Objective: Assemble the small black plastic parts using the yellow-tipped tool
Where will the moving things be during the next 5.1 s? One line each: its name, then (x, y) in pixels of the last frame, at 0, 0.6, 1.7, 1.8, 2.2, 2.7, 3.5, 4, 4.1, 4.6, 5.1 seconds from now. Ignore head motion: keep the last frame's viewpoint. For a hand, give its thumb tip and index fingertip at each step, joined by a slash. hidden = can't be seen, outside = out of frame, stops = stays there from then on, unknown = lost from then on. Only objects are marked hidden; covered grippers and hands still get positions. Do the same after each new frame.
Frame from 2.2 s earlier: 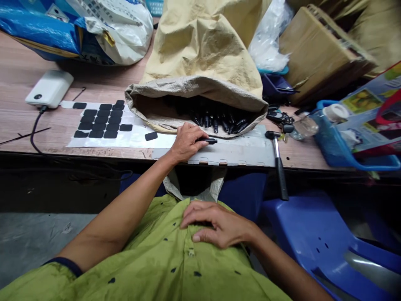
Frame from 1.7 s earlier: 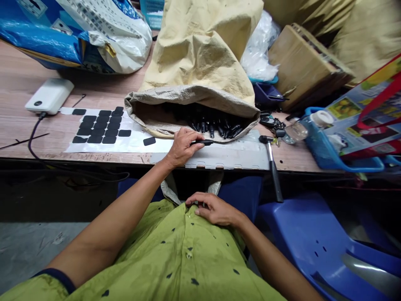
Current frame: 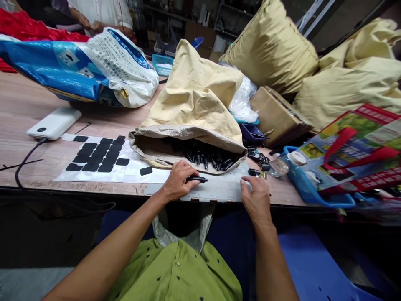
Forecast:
yellow-tipped hammer: (261, 194) (261, 194) (261, 194) (261, 194) (261, 194) (261, 194) (261, 194) (261, 194) (261, 194) (264, 202) (223, 208)
left hand: (199, 181)/(198, 178) (190, 229)/(195, 223) (206, 186)/(205, 182) (204, 184)/(204, 181) (202, 181)/(204, 179) (199, 179)/(201, 180) (200, 178)/(209, 172) (203, 184)/(205, 179) (203, 182)/(203, 179) (203, 186)/(202, 179) (200, 186)/(200, 181)
right hand: (242, 182)/(240, 180) (227, 184)/(227, 178) (228, 184)/(227, 178) (228, 184)/(227, 179) (205, 187)/(206, 178) (205, 178)/(204, 185) (202, 181)/(203, 182) (207, 179)/(205, 180) (213, 181)/(213, 177) (259, 197)/(263, 198) (218, 209)/(219, 191)

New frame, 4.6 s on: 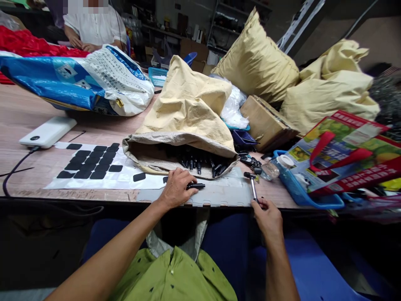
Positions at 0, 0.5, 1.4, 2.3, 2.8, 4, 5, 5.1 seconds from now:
yellow-tipped hammer: (258, 206) (215, 211) (212, 211) (247, 195) (242, 182) stops
small black plastic part: hidden hidden hidden hidden hidden hidden (165, 161) (175, 170)
left hand: (197, 190)/(196, 184) (194, 191)/(194, 185) (192, 190)/(194, 186) (194, 184)/(194, 185) (194, 183)/(193, 188) (176, 227)/(175, 230) (168, 166)/(166, 164) (175, 173)/(174, 170)
right hand: (252, 200)/(256, 201) (211, 213)/(212, 195) (208, 214)/(206, 196) (247, 196)/(247, 184) (239, 180)/(242, 174) stops

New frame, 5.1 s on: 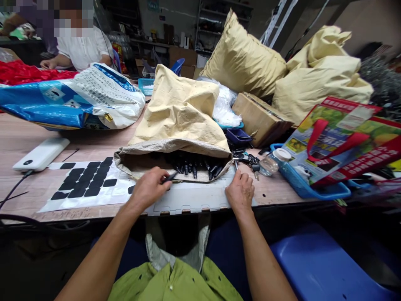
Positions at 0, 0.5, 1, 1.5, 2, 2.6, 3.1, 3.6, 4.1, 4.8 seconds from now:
yellow-tipped hammer: (239, 184) (245, 184) (205, 215) (203, 215) (259, 200) (253, 191) stops
small black plastic part: (169, 177) (186, 192) (186, 191) (184, 190) (186, 182) (170, 174) (172, 179) (175, 185) (178, 220) hidden
left hand: (169, 181)/(169, 178) (185, 195)/(185, 190) (187, 195)/(186, 191) (186, 195)/(187, 190) (182, 182)/(185, 183) (173, 176)/(170, 171) (175, 182)/(172, 176) (179, 188)/(175, 182) (183, 228)/(184, 224) (192, 170)/(182, 170)
right hand: (237, 180)/(239, 173) (242, 182)/(241, 174) (202, 214)/(203, 194) (202, 216)/(198, 196) (256, 197)/(257, 183) (247, 184)/(248, 175) stops

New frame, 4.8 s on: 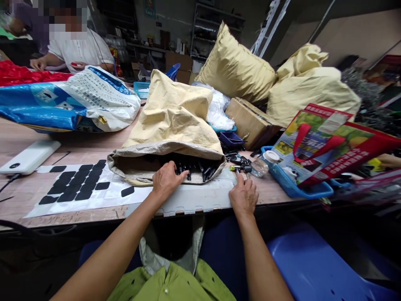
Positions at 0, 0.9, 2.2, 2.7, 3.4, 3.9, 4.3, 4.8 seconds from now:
yellow-tipped hammer: (245, 194) (246, 191) (192, 218) (196, 218) (249, 199) (246, 197) stops
small black plastic part: hidden (176, 193) (172, 194) (174, 194) (176, 194) (175, 192) (175, 193) (180, 236)
left hand: (187, 171)/(177, 171) (178, 196)/(177, 192) (177, 197)/(178, 195) (176, 197)/(180, 192) (178, 197)/(177, 193) (175, 187)/(172, 196) (173, 188)/(171, 198) (176, 232)/(180, 234)
right hand: (239, 184)/(240, 176) (243, 184)/(243, 175) (189, 213)/(183, 196) (195, 212)/(189, 197) (242, 188)/(241, 181) (240, 184)/(240, 177) stops

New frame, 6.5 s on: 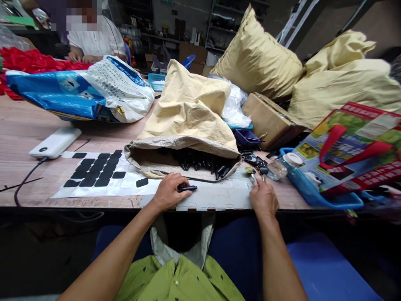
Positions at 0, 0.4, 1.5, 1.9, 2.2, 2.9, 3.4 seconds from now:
yellow-tipped hammer: (260, 194) (236, 202) (224, 205) (232, 196) (230, 193) stops
left hand: (190, 192)/(188, 187) (190, 193)/(188, 187) (189, 193)/(188, 188) (188, 185)/(187, 189) (187, 181)/(182, 192) stops
right hand: (256, 185)/(255, 180) (232, 192)/(228, 183) (220, 197)/(214, 182) (224, 191)/(213, 184) (222, 189)/(213, 182) (219, 190)/(213, 186) (220, 192)/(216, 191)

